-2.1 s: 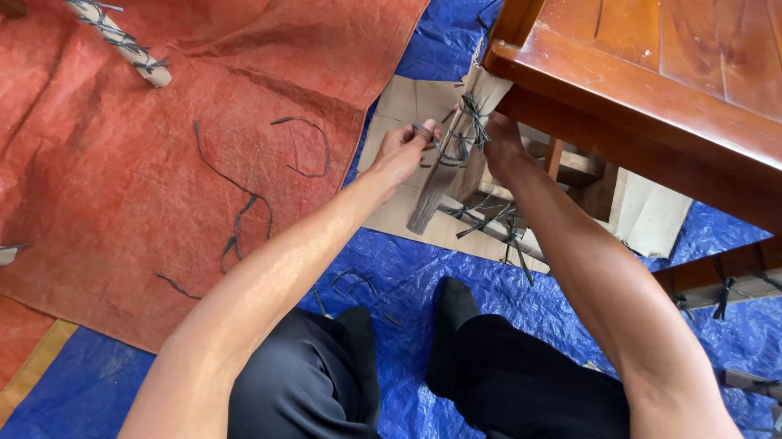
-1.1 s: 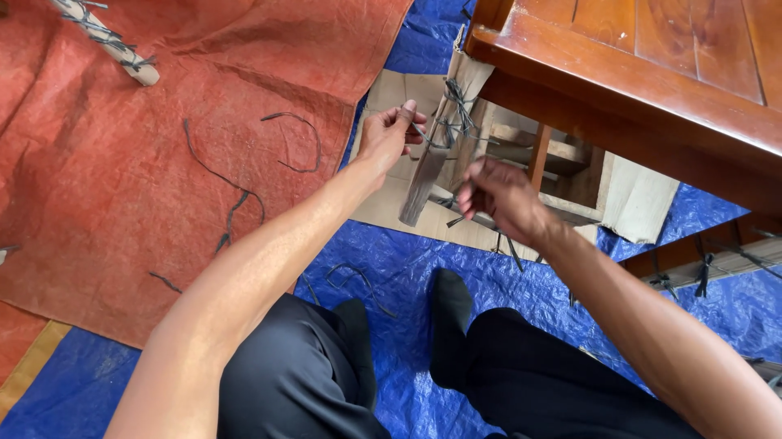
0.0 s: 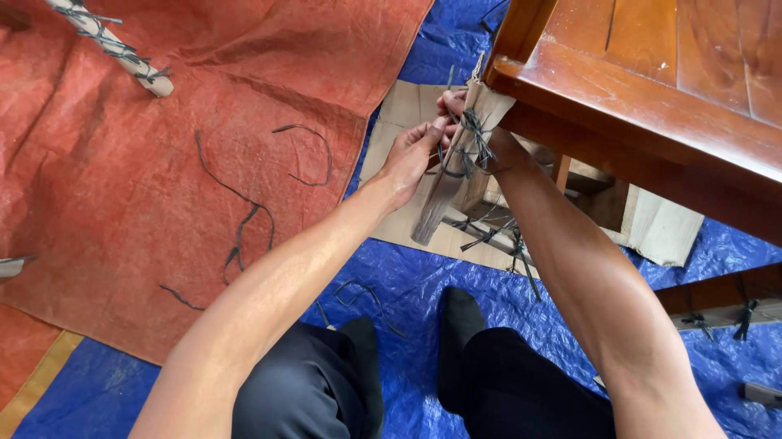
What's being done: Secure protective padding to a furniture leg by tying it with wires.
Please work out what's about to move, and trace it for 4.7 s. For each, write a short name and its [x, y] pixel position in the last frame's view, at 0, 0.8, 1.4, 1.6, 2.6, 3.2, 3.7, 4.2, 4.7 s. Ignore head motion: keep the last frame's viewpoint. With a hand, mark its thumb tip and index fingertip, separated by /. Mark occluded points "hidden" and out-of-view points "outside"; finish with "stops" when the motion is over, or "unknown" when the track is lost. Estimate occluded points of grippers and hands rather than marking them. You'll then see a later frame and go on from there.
dark grey tie wire: [452, 171] [456, 156] [441, 152] [446, 151] [456, 142] [436, 152] [448, 142] stops
left hand: [441, 120]/[447, 142] [430, 121]/[439, 138] [428, 133]/[430, 146] [425, 132]/[425, 137] [409, 111]/[407, 110] [419, 163]/[415, 161] [433, 151]/[430, 153] [436, 154]/[437, 145] [446, 145]/[440, 159]
right hand: [453, 94]/[447, 98] [488, 162]/[492, 167] [447, 167]/[449, 158] [460, 177]/[464, 172] [499, 175]/[499, 170] [453, 161]/[451, 150] [444, 167]/[440, 153] [452, 174]/[450, 161] [452, 169]/[454, 156]

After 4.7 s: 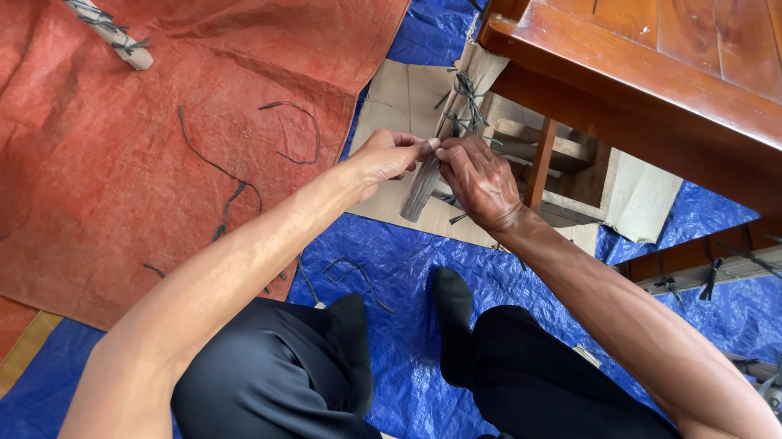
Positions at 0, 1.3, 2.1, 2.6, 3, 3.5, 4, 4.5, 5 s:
left hand: [436, 142]/[431, 156] [429, 129]/[421, 130] [436, 140]/[437, 148] [433, 145]/[433, 150] [429, 145]/[425, 147] [432, 149]/[427, 143] [433, 151]/[427, 146] [429, 141]/[423, 133] [428, 137]/[423, 133]
right hand: [443, 167]/[444, 154] [448, 160]/[448, 163] [435, 166]/[426, 172] [442, 153]/[440, 159] [436, 155]/[433, 154] [442, 151]/[434, 152] [444, 152]/[436, 155] [449, 153]/[440, 161] [451, 153]/[443, 161]

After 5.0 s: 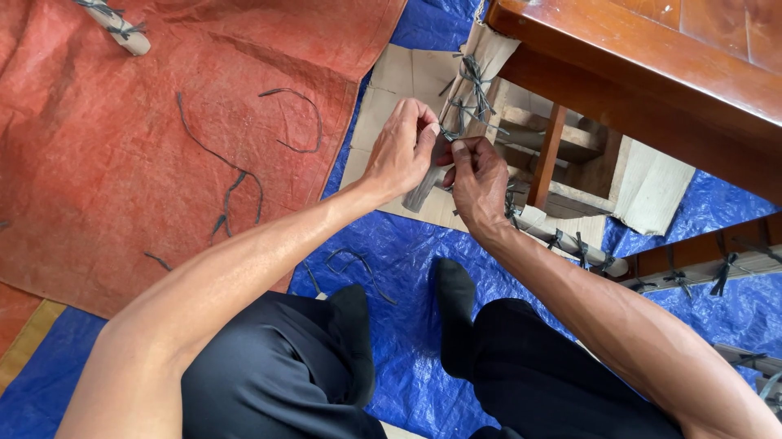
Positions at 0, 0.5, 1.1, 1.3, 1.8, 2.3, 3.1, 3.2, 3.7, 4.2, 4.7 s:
dark grey tie wire: [229, 194] [229, 194] [229, 194] [228, 209] [223, 198] [231, 148] [473, 181] [518, 194] [494, 117] [469, 132] [467, 125]
left hand: [434, 127]/[429, 122] [411, 127]/[410, 115] [271, 248]/[265, 236] [267, 232]/[259, 224] [228, 228]/[227, 220] [211, 218]/[204, 194] [352, 128]/[356, 117] [358, 123]/[362, 115] [416, 109]/[440, 76] [442, 126]/[445, 121] [441, 136]/[439, 125]
right hand: [458, 144]/[449, 152] [451, 162]/[449, 170] [420, 258]/[430, 261] [415, 258]/[427, 262] [413, 250]/[426, 253] [390, 233]/[394, 224] [535, 206]/[522, 220] [560, 197]/[547, 206] [529, 132]/[523, 136] [490, 133]/[482, 145] [494, 139]/[483, 146]

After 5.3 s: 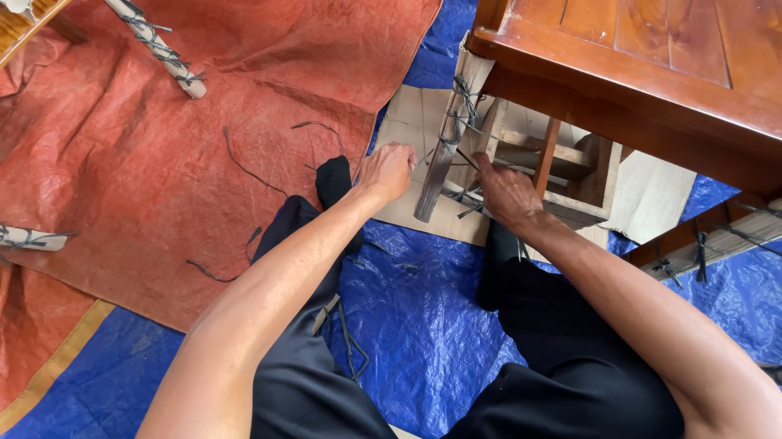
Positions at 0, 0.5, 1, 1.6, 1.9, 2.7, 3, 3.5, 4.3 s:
dark grey tie wire: [450, 159] [438, 165] [419, 182] [423, 170] stops
left hand: [409, 164]/[410, 162] [405, 169]/[408, 167] [407, 194]/[405, 192] [420, 176]/[416, 180] [415, 173]/[429, 161] [427, 166]/[426, 174] [412, 153]/[406, 160] [410, 142]/[405, 147] [421, 164]/[417, 161]
right hand: [484, 177]/[478, 165] [467, 181]/[453, 173] [444, 187]/[437, 177] [432, 184]/[426, 174] [434, 184]/[429, 175] [424, 181]/[430, 175] [438, 178]/[445, 181] [440, 172]/[447, 169] [436, 171]/[437, 172]

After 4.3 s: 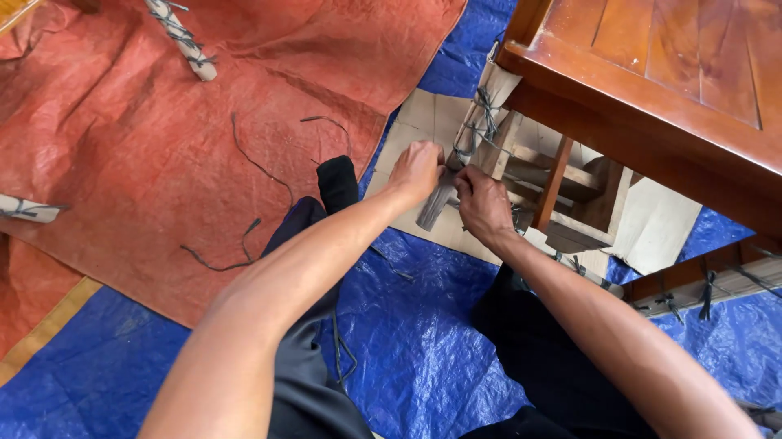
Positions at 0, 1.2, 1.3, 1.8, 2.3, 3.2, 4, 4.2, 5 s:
dark grey tie wire: [450, 169] [461, 179] [463, 176] [466, 182] [463, 156] stops
dark grey tie wire: [213, 267] [213, 267] [213, 267] [213, 267] [213, 267] [213, 267] [354, 306] [402, 319] [455, 356]
left hand: [442, 168]/[438, 165] [453, 176]/[451, 175] [454, 176]/[451, 174] [455, 172]/[453, 169] [313, 174]/[314, 165] [283, 258]/[280, 260] [330, 321]/[335, 309] [367, 333]/[375, 324] [338, 318]/[348, 304]
right hand: [457, 177]/[458, 178] [462, 183]/[456, 182] [465, 180]/[456, 183] [473, 184]/[463, 191] [431, 285]/[430, 286] [422, 315]/[422, 316] [409, 335]/[408, 335] [405, 328]/[399, 323] [466, 305]/[457, 312]

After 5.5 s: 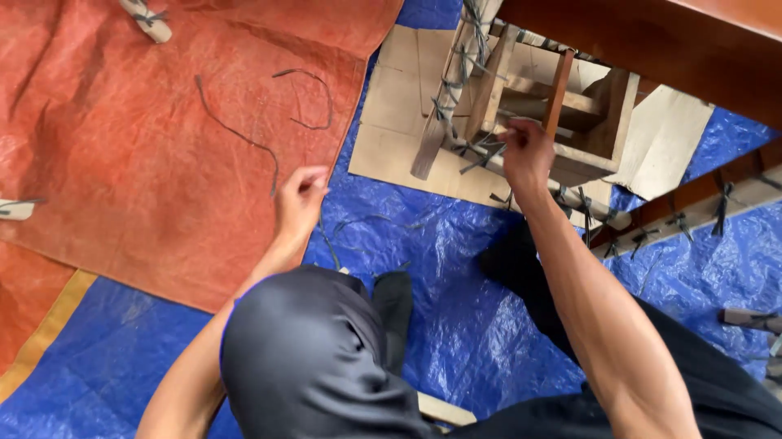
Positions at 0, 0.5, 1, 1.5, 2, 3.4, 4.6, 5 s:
dark grey tie wire: [486, 138] [446, 126] [425, 117] [426, 144] [430, 133] [428, 132] [431, 131] [427, 139]
left hand: [322, 179]/[325, 171] [431, 120]/[442, 107] [402, 137]/[407, 135] [408, 152]/[411, 149] [431, 144]/[428, 145] [408, 109]/[410, 117] [422, 126]/[419, 124] [423, 128]/[424, 137]
right hand: [512, 130]/[509, 127] [464, 129]/[465, 131] [464, 145]/[457, 138] [441, 140]/[437, 130] [434, 146]/[428, 128] [448, 149]/[447, 149] [438, 135]/[437, 139] [417, 146]/[412, 151]

